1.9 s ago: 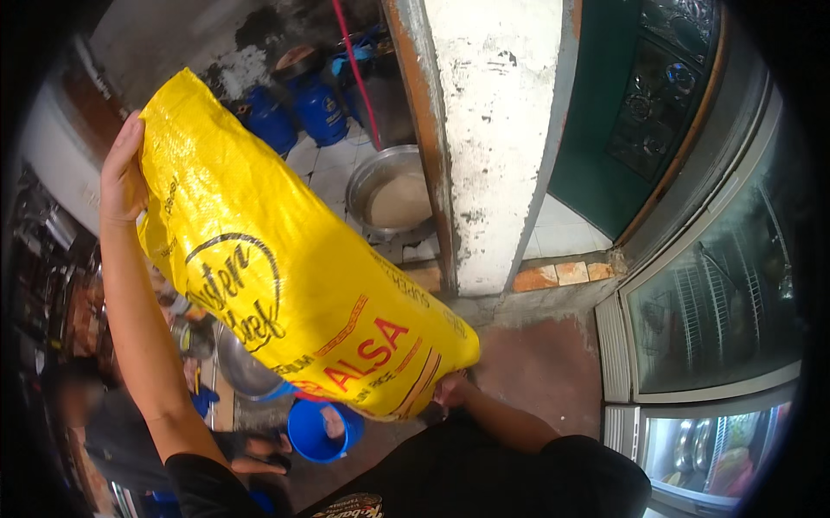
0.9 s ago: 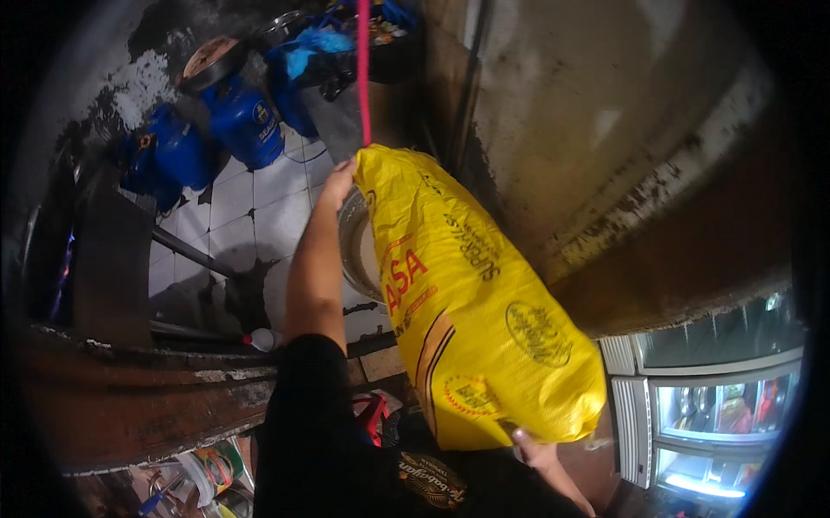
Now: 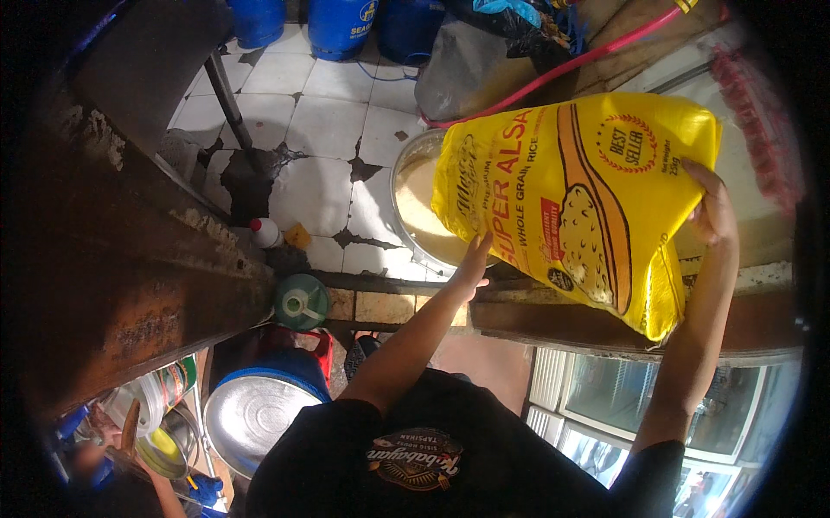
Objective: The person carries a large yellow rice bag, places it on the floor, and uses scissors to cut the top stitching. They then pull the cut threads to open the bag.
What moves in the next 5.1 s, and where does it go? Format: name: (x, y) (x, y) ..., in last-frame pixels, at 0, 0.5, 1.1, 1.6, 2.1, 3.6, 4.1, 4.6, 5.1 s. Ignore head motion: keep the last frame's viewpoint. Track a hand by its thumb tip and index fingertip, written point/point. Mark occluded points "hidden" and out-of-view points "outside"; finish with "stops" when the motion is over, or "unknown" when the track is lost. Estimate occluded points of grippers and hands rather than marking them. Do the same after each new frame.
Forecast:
yellow rice sack: (577, 201) (573, 189) (602, 188) (604, 186) (603, 195) (507, 146) (560, 164) (541, 283) outside
left hand: (488, 230)/(480, 234) (495, 224)/(486, 230) (511, 217)/(498, 225) (513, 220)/(499, 228) (508, 226)/(494, 233) (443, 169)/(460, 172) (428, 168)/(442, 161) (491, 430)/(467, 404) outside
right hand: (686, 160)/(674, 158) (681, 131)/(674, 130) (693, 104)/(696, 108) (711, 121)/(719, 112) (730, 150)/(734, 131) (558, 434)/(572, 406) (579, 281)/(599, 250) (576, 272)/(563, 253) (554, 383)/(558, 354)

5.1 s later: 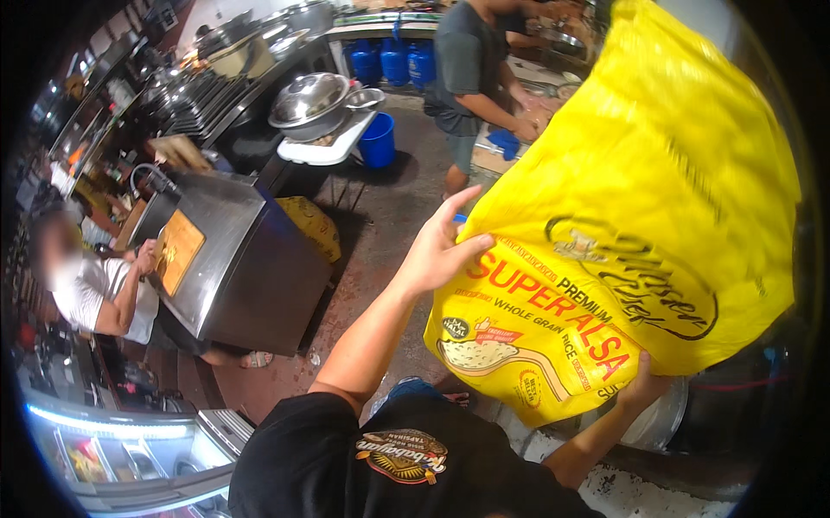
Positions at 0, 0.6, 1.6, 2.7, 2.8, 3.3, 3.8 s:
yellow rice sack: (622, 233) (424, 329) (459, 271) (378, 185) (385, 175) (398, 161) (346, 198)
left hand: (494, 235)/(481, 190) (335, 284)/(328, 237) (373, 281)/(368, 238) (351, 178)/(373, 183) (359, 163)/(380, 168) (357, 164)/(346, 177) (350, 195)/(344, 201)
right hand: (648, 345)/(671, 336) (533, 332)/(575, 267) (588, 211)/(575, 219) (367, 165)/(361, 164) (376, 145)/(375, 145) (402, 143)/(402, 140) (331, 182)/(334, 188)

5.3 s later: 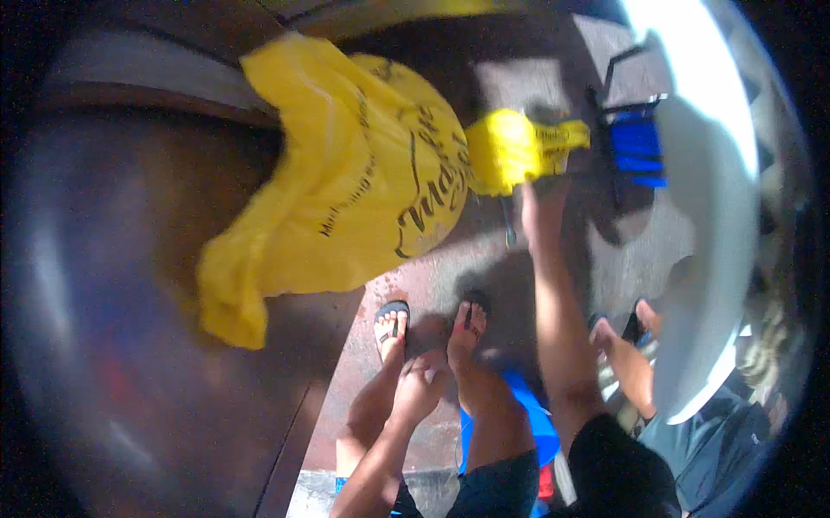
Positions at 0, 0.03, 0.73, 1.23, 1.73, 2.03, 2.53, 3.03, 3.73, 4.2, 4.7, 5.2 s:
yellow rice sack: (357, 175) (357, 175) (381, 177) (462, 246) (452, 353) (446, 359) (422, 380) (324, 463) (363, 481) (345, 473) stops
left hand: (445, 367)/(436, 350) (440, 365)/(427, 347) (401, 257)/(357, 232) (489, 367)/(483, 358) (448, 445)/(444, 427) (479, 448)/(478, 435) (460, 432)/(461, 418) outside/(380, 514) outside outside (375, 507)/(383, 500) outside
right hand: (524, 173)/(541, 167) (530, 188)/(555, 179) (410, 86)/(417, 113) (527, 237)/(533, 250) (520, 327)/(518, 324) (495, 341)/(499, 333) (445, 407)/(453, 416) (279, 517)/outside (273, 485)/(272, 477) (275, 492)/(272, 486) outside/(317, 516) outside/(352, 513)

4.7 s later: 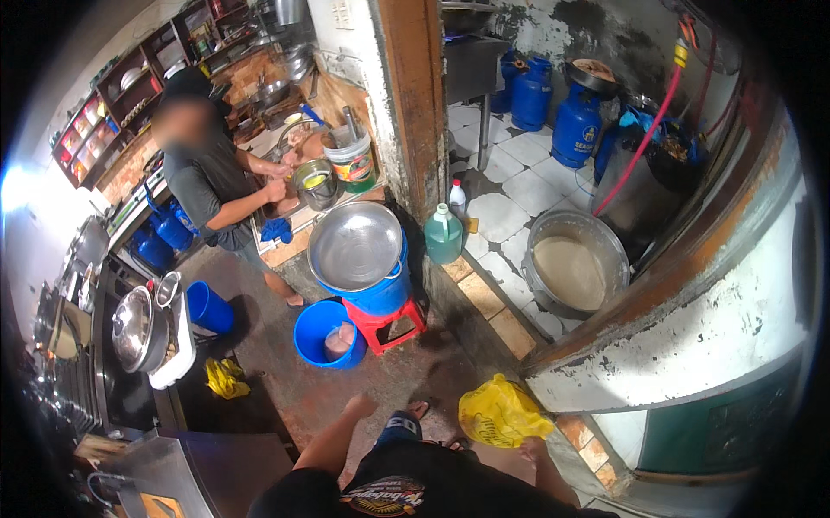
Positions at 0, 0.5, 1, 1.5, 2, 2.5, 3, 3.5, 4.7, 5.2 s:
left hand: (373, 410)/(374, 404) (351, 345)/(354, 347) (354, 339)/(359, 347) (305, 362)/(312, 366) (175, 351)/(184, 352) (137, 321)/(141, 316) (152, 285)/(160, 285) (72, 315)/(72, 319) unknown
right hand: (522, 439)/(519, 440) (484, 410)/(481, 410) (468, 388)/(468, 394) (342, 356)/(346, 354) (259, 347)/(264, 346) (258, 328)/(262, 328) (231, 303)/(241, 303) (233, 287)/(237, 284) (176, 321)/(180, 324) (179, 319)/(183, 323)

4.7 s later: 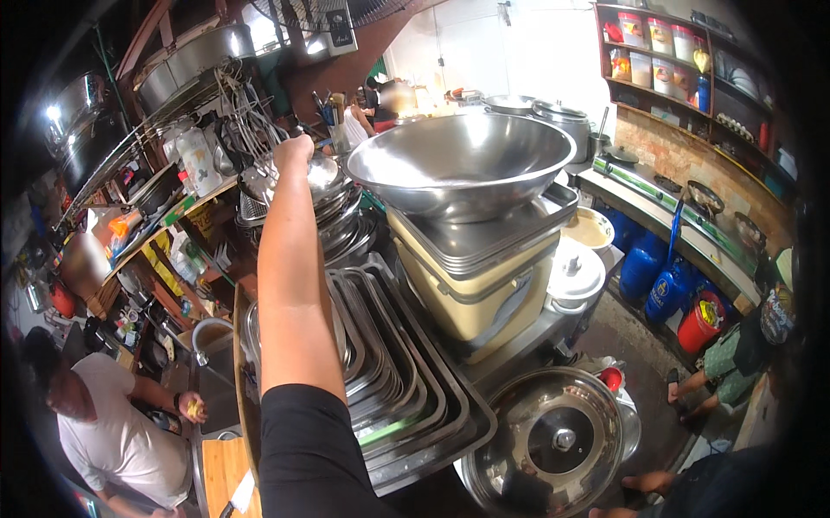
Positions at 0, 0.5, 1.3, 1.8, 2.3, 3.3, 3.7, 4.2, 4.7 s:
black-handled scissors: (288, 132) (278, 132) hidden hidden outside hidden hidden hidden hidden
left hand: (299, 139)/(295, 150) (288, 135)/(285, 148) (536, 218)/(531, 209) (682, 483)/(678, 470) outside unknown
right hand: (566, 470)/(562, 480) (570, 473)/(564, 484) outside outside outside unknown

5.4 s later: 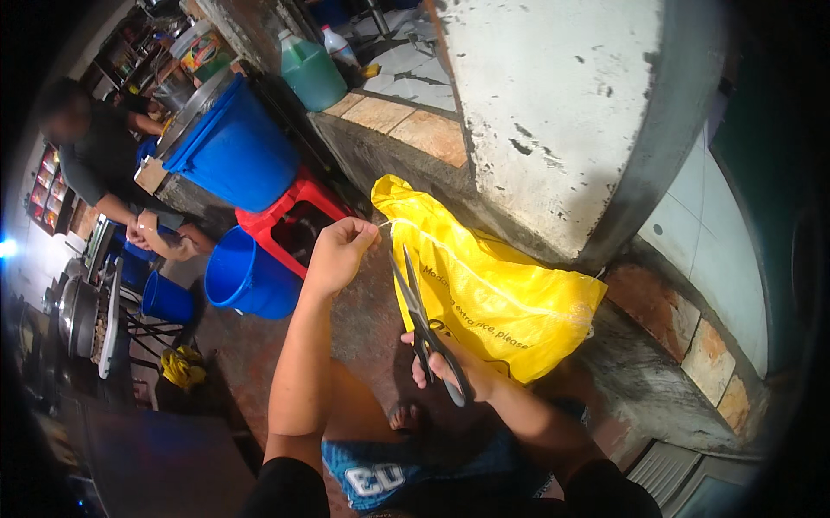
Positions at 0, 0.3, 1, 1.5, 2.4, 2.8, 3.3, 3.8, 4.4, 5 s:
yellow rice sack: (490, 291) (490, 291) (490, 291) (490, 291) (490, 291) (490, 291) (490, 291) (490, 291) (490, 291) (469, 290)
black-handled scissors: (425, 326) (414, 304) (411, 297) (415, 299) (402, 330) (440, 360) (482, 393) (642, 412) (664, 303) (577, 305)
white stitching thread: (384, 224) (388, 243) (388, 246) (386, 248) (371, 244) (358, 234) (398, 154) (346, 169) (373, 248) (399, 236)
left hand: (374, 228)/(375, 236) (378, 250)/(378, 257) (376, 258)/(376, 267) (373, 256)/(374, 264) (341, 257)/(338, 261) (324, 238)/(322, 242) (376, 120)/(373, 122) (330, 161)/(331, 162) (351, 262)/(343, 248) (400, 208)/(408, 222)
right hand: (427, 359)/(405, 340) (420, 332)/(407, 326) (430, 320)/(414, 318) (426, 330)/(419, 321) (419, 366)/(414, 349) (461, 409)/(450, 377) (500, 445)/(490, 396) (622, 449)/(642, 392) (683, 326)/(694, 292) (406, 280)/(403, 268)

